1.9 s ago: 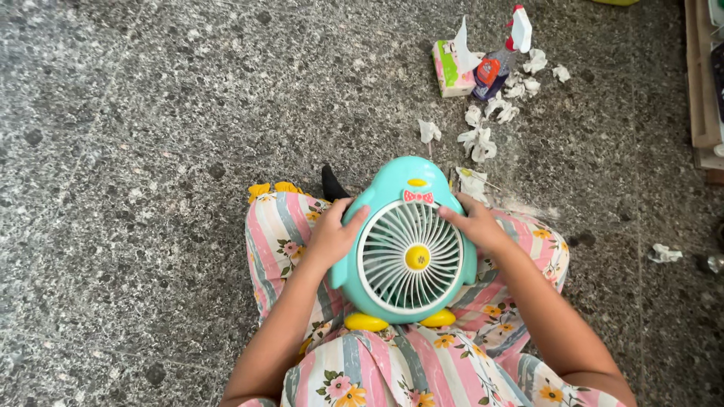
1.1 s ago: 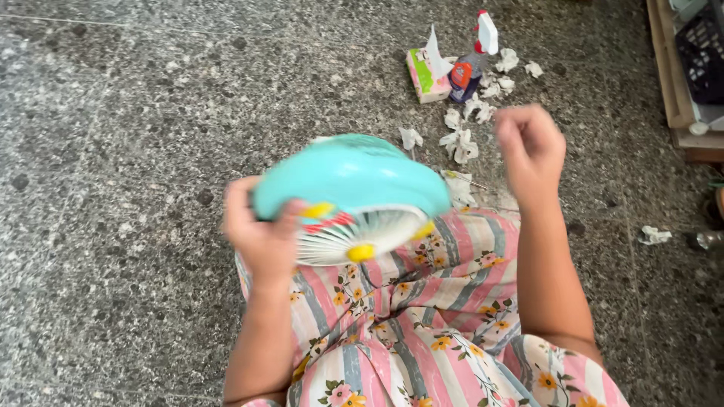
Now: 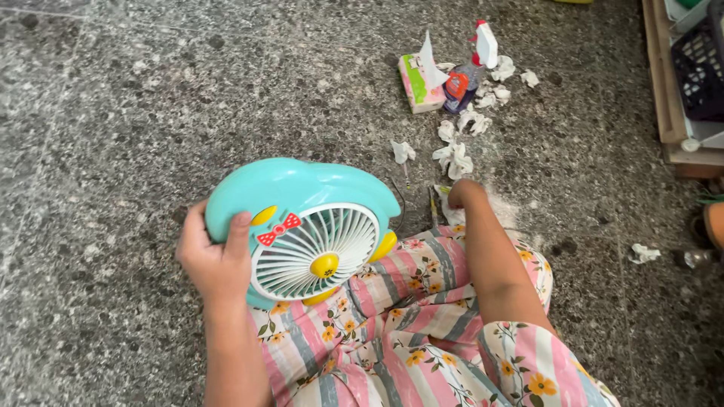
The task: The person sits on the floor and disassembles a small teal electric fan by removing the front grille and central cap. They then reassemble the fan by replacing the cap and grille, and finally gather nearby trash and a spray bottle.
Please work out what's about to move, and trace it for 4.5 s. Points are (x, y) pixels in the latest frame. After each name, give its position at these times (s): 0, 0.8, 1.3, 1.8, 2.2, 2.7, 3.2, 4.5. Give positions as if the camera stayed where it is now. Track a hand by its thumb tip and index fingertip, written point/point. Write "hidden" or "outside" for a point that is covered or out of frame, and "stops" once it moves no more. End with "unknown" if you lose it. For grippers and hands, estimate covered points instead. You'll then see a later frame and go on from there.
teal penguin fan: (305, 230) (360, 235) (351, 239) (388, 254) (402, 264) (412, 291) (412, 304) (421, 302)
crumpled white wiping tissue: (448, 201) (465, 361) (516, 389) hidden outside outside outside (538, 401)
left hand: (247, 212)/(221, 201) (347, 203)/(320, 190) (322, 209)/(297, 197) (353, 207)/(361, 203) (400, 221)/(392, 209) (418, 306)/(385, 254) (384, 365)/(382, 286) (396, 330)/(389, 283)
right hand: (456, 209)/(461, 210) (429, 233)/(419, 203) (436, 253)/(431, 232) (409, 232)/(395, 207) (453, 216)/(432, 198) (490, 284)/(479, 273) (452, 323)/(424, 311) (461, 264)/(461, 248)

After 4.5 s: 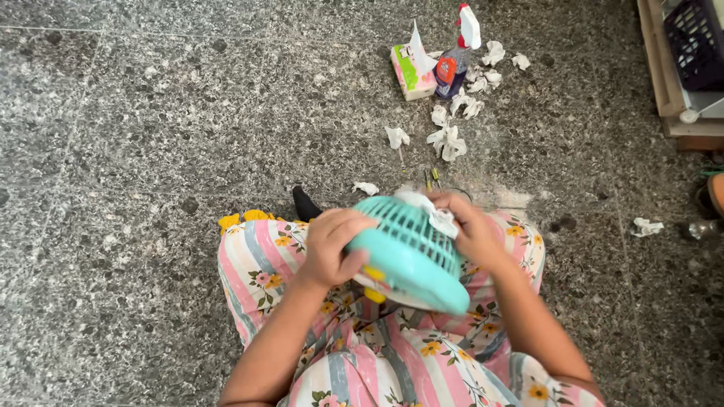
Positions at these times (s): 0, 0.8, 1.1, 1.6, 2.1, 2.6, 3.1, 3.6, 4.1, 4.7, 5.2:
teal penguin fan: (405, 252) (311, 218) (292, 226) (221, 205) (138, 77) (202, 100) (236, 102) stops
crumpled white wiping tissue: (434, 213) (387, 166) (421, 150) (472, 168) (500, 143) (435, 138) (346, 71) (311, 180) (348, 183) (401, 186) (374, 156)
yellow-handled screwdrivers: (432, 179) (432, 179) (432, 179) (432, 179) (432, 179) (432, 179) (432, 179) (432, 179) (432, 179) (390, 143) (377, 164)
left hand: (370, 254)/(367, 223) (146, 218)/(235, 210) (85, 222)/(198, 212) outside/(106, 181) outside/(42, 65) (101, 36)/(133, 60) (166, 46)/(178, 63) (301, 130)/(297, 140) (323, 134)/(317, 135) (389, 160)/(388, 153) (383, 172)/(386, 169)
right hand: (444, 219)/(442, 203) (418, 202)/(398, 183) (444, 165)/(429, 155) (478, 158)/(467, 165) (521, 111)/(501, 133) (441, 115)/(432, 126) (361, 62)/(349, 57) (314, 178)/(306, 176) (427, 188)/(451, 183) (387, 155)/(386, 153) (386, 135)/(381, 132)

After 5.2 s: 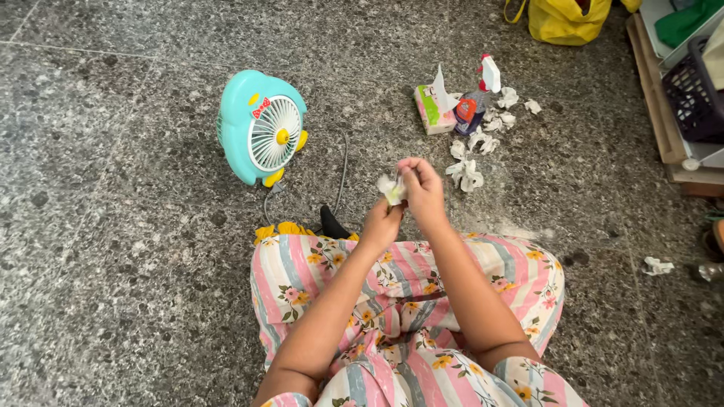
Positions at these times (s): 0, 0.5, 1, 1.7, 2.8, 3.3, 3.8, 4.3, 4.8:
crumpled white wiping tissue: (391, 189) (402, 203) (408, 200) (421, 166) (401, 179) (432, 173) stops
yellow-handled screwdrivers: (394, 197) (374, 207) (393, 225) (365, 190) (329, 188) (356, 187) (391, 144) (428, 159) (433, 134)
left hand: (400, 204)/(402, 202) (378, 208)/(385, 210) (406, 226)/(400, 231) (373, 197)/(372, 199) (338, 192)/(342, 196) (363, 191)/(365, 189) (392, 149)/(385, 145) (427, 167)/(421, 173) (436, 142)/(431, 141)
right hand: (405, 170)/(401, 167) (405, 196)/(409, 191) (424, 194)/(410, 181) (423, 165)/(421, 157) (404, 178)/(402, 169) (440, 177)/(442, 165) (569, 246)/(564, 241) (518, 315)/(521, 302) (523, 282)/(534, 268)

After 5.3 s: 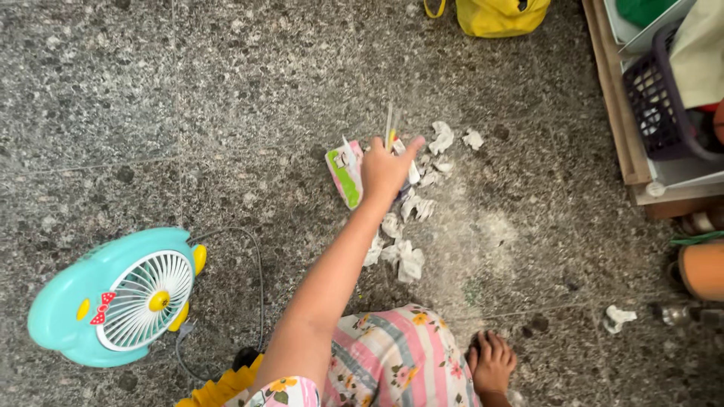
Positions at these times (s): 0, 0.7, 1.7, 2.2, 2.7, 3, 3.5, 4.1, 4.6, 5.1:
purple spray bottle: (403, 170) (397, 150) (254, 207) (262, 239) (191, 288) stops
yellow-handled screwdrivers: (390, 130) (400, 118) (227, 175) (235, 229) (138, 296) (187, 292) (233, 285) (246, 279) (227, 294) (243, 304)
flat white tissue sheet: hidden hidden hidden hidden hidden hidden (355, 162) (324, 211) (331, 313) (397, 261)
left hand: (420, 145)/(389, 152) (409, 135)/(387, 131) (241, 189)/(227, 182) (246, 243)/(230, 234) (149, 304)/(160, 297) (199, 301)/(213, 301) (237, 301)/(249, 299) (255, 289)/(263, 297) (236, 304)/(245, 308) (248, 310)/(253, 316)
right hand: (472, 342)/(484, 324) (482, 322)/(492, 305) (462, 312)/(468, 291) (255, 253)/(267, 218) (195, 303)/(207, 262) (281, 270)/(286, 244) (387, 215)/(406, 204) (331, 262)/(327, 248) (302, 339)/(293, 321) (382, 266)/(371, 250)

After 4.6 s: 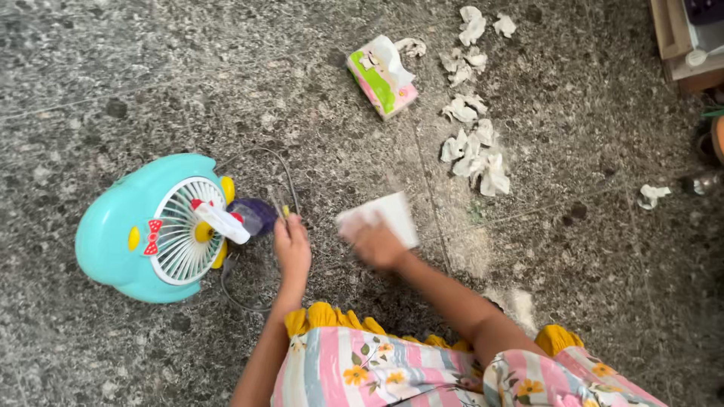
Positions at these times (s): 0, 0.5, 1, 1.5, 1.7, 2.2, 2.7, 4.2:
green and pink tissue pack: (382, 78) (382, 78) (382, 78) (382, 78) (382, 78) (382, 78) (391, 42) (271, 65)
yellow-handled screwdrivers: (282, 208) (299, 217) (324, 205) (319, 203) (304, 206) (327, 129) (427, 85) (450, 79)
flat white tissue sheet: (382, 220) (447, 162) (451, 219) (367, 231) (349, 200) (449, 143) (496, 204) (675, 160)
left hand: (294, 217)/(302, 221) (307, 222)/(310, 228) (330, 214)/(333, 221) (324, 215)/(325, 220) (313, 215)/(314, 225) (340, 133)/(330, 141) (423, 99)/(423, 69) (452, 45)/(460, 52)
right hand: (358, 247)/(344, 232) (431, 169)/(419, 153) (429, 233)/(415, 223) (343, 252)/(328, 246) (320, 217)/(319, 212) (441, 140)/(446, 122) (512, 195)/(513, 193) (690, 160)/(676, 148)

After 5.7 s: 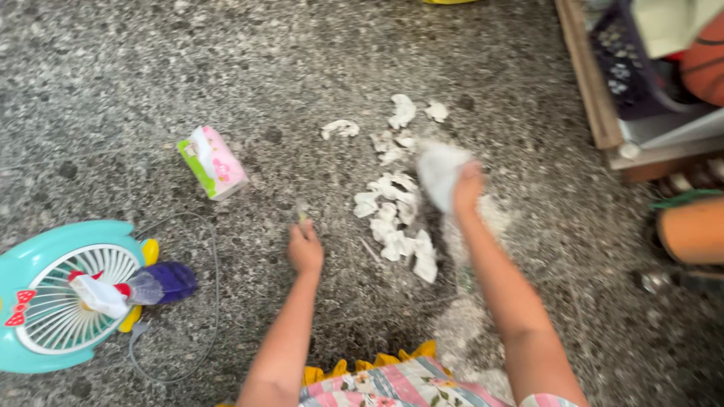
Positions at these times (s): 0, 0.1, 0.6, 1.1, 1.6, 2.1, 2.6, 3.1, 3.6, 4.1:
crumpled white wiping tissue: (386, 224) (386, 224) (386, 224) (386, 224) (386, 224) (386, 224) (386, 224) (366, 221) (347, 261) (308, 286)
yellow-handled screwdrivers: (302, 217) (317, 222) (312, 213) (311, 208) (322, 217) (350, 223) (285, 256) (271, 255) (282, 229) (304, 260)
flat white tissue sheet: (441, 172) (485, 145) (428, 85) (323, 131) (337, 226) (379, 315) (326, 297) (307, 329) stops
large crumpled tissue wad: (416, 251) (416, 251) (416, 251) (416, 251) (416, 251) (416, 251) (416, 251) (373, 235) (367, 264) (323, 288)
crumpled white tissue: (402, 111) (402, 111) (390, 106) (403, 159) stops
curled white tissue: (339, 128) (339, 128) (339, 128) (309, 177) (348, 244) stops
left hand: (313, 222)/(308, 229) (320, 224)/(313, 235) (317, 218)/(318, 235) (316, 214)/(322, 229) (331, 219)/(328, 227) (365, 241)/(364, 240) (305, 271)/(300, 265) (285, 268)/(270, 266) (281, 246)/(273, 242) (307, 267)/(302, 265)
right hand: (478, 171)/(485, 153) (510, 152)/(524, 135) (403, 94)/(407, 84) (322, 178)/(317, 158) (362, 225)/(360, 215) (417, 261)/(413, 235) (406, 233)/(434, 208) (375, 229)/(382, 205) (361, 246)/(364, 236) (312, 307)/(306, 281)

